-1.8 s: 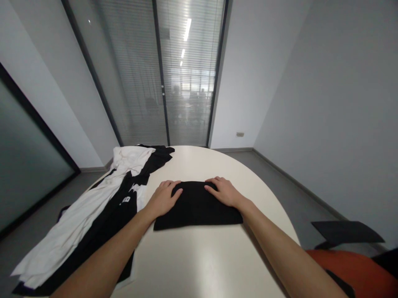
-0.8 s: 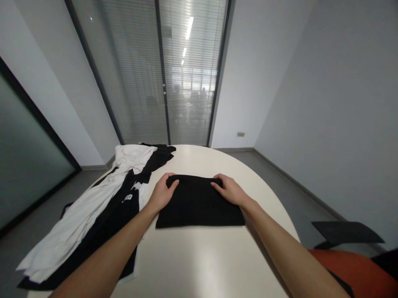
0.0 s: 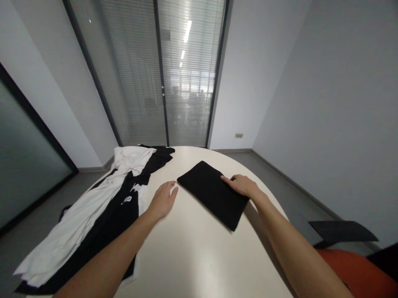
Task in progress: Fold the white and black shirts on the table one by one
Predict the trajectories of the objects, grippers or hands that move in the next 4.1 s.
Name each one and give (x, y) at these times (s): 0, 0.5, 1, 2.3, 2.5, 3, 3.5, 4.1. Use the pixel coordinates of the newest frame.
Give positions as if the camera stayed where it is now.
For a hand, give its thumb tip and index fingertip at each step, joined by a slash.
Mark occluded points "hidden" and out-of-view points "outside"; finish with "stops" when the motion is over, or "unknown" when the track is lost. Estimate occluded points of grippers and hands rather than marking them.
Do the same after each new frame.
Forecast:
folded black shirt: (213, 194) (217, 185) (238, 172) (248, 172) stops
white T-shirt: (90, 209) (90, 209) (90, 209) (90, 209) (90, 209) (90, 209) (125, 207) (127, 212)
left hand: (176, 187)/(176, 183) (177, 189)/(177, 185) (177, 190)/(177, 185) (177, 192)/(178, 185) (175, 187)/(173, 180) (143, 173)/(137, 169) (186, 190)/(191, 181) (195, 205)/(192, 190)
right hand: (222, 176)/(230, 184) (219, 167)/(224, 173) (244, 163)/(250, 168) (216, 176)/(219, 167) (206, 181)/(207, 175) (207, 180)/(208, 175) (202, 185)/(201, 174) (196, 189)/(196, 190)

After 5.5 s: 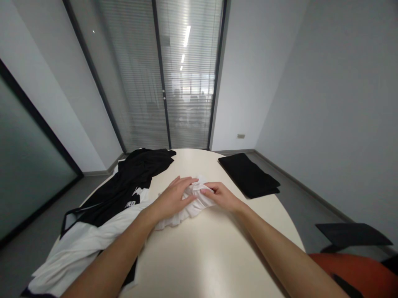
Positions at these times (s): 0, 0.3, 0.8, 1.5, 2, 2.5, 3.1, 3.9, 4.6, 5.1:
white T-shirt: (129, 219) (159, 219) (165, 204) (170, 206) (174, 201) (174, 209) (173, 203) (176, 211) (178, 209) (176, 203)
left hand: (196, 194)/(199, 183) (185, 175)/(185, 178) (160, 160)/(161, 163) (171, 181)/(167, 183) (169, 172)/(167, 170) (179, 192)/(181, 193) (167, 168)/(166, 161) (170, 190)/(175, 179) (174, 204)/(179, 193) (166, 182)/(164, 174)
right hand: (201, 191)/(197, 194) (202, 193)/(200, 192) (213, 183)/(215, 187) (218, 196)/(217, 192) (229, 167)/(224, 171) (218, 177)/(215, 165) (218, 178)/(216, 167) (218, 184)/(215, 171) (216, 193)/(212, 192) (220, 178)/(217, 171)

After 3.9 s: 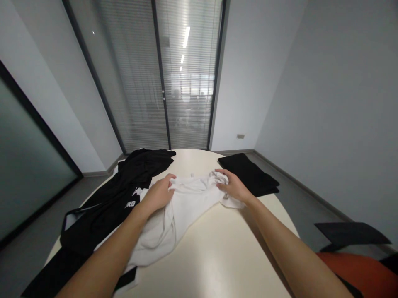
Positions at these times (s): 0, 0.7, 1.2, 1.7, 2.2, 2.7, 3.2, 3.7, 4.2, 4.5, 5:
white T-shirt: (176, 210) (178, 209) (176, 203) (179, 200) (183, 197) (186, 193) (194, 186) (194, 185) (195, 184) (196, 184) (201, 202)
left hand: (170, 190)/(175, 179) (174, 204)/(179, 193) (166, 182)/(164, 174) (160, 186)/(169, 178) (163, 185)/(164, 178) (162, 187)/(163, 178) (174, 192)/(175, 188) (181, 203)/(186, 190) (182, 188)/(182, 190) (189, 191)/(188, 195) (199, 259)/(208, 242)
right hand: (218, 184)/(215, 171) (216, 193)/(212, 192) (220, 177)/(217, 171) (218, 173)/(216, 172) (200, 207)/(196, 201) (211, 177)/(210, 179) (236, 165)/(234, 170) (234, 164)/(231, 166) (226, 170)/(230, 170) (231, 166)/(234, 164) (233, 168)/(229, 169)

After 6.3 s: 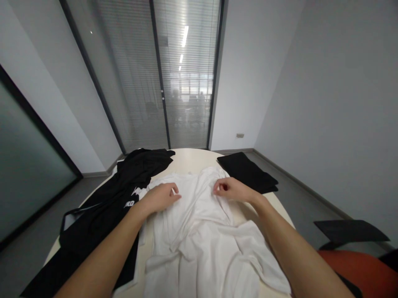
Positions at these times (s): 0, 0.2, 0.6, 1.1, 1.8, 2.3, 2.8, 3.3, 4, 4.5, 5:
left hand: (179, 197)/(177, 196) (165, 182)/(162, 175) (165, 186)/(162, 186) (162, 187)/(165, 187) (169, 182)/(168, 184) (168, 176)/(168, 173) (172, 186)/(175, 175) (165, 188)/(167, 182) (168, 187)/(167, 181) (158, 178)/(158, 174) (156, 179)/(156, 168)
right hand: (215, 193)/(215, 194) (216, 185)/(213, 178) (216, 185)/(220, 190) (222, 179)/(222, 179) (215, 183)/(212, 183) (222, 174)/(217, 170) (218, 184)/(216, 172) (228, 177)/(224, 171) (232, 179)/(235, 178) (234, 165)/(233, 162) (241, 167)/(237, 161)

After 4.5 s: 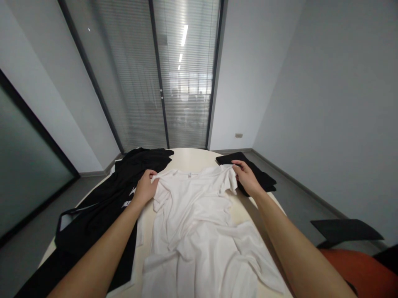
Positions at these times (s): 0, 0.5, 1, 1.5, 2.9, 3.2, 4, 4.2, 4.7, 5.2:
white T-shirt: (198, 229) (198, 229) (198, 230) (197, 229) (196, 229) (196, 229) (197, 227) (195, 226) (193, 219) (194, 222)
left hand: (157, 178)/(157, 173) (155, 179)/(155, 168) (151, 191)/(150, 184) (142, 172)/(139, 164) (145, 184)/(151, 184) (147, 178)/(148, 180) (157, 177)/(157, 178) (162, 174)/(164, 174) (163, 163)/(163, 163) (165, 171)/(166, 169)
right hand: (233, 165)/(232, 162) (241, 167)/(236, 161) (238, 175)/(238, 172) (243, 173)/(238, 168) (249, 172)/(248, 169) (253, 173)/(249, 171) (229, 166)/(228, 168) (220, 165)/(221, 167) (222, 157)/(223, 157) (235, 162)/(236, 160)

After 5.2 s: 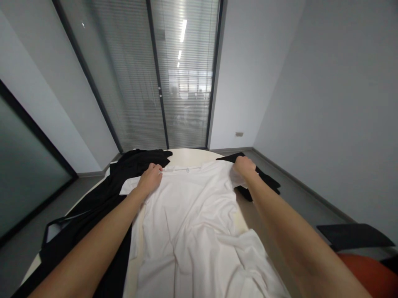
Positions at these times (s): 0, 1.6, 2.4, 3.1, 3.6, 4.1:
left hand: (161, 174)/(163, 172) (172, 190)/(168, 181) stops
right hand: (237, 164)/(237, 162) (245, 169)/(246, 165) unknown

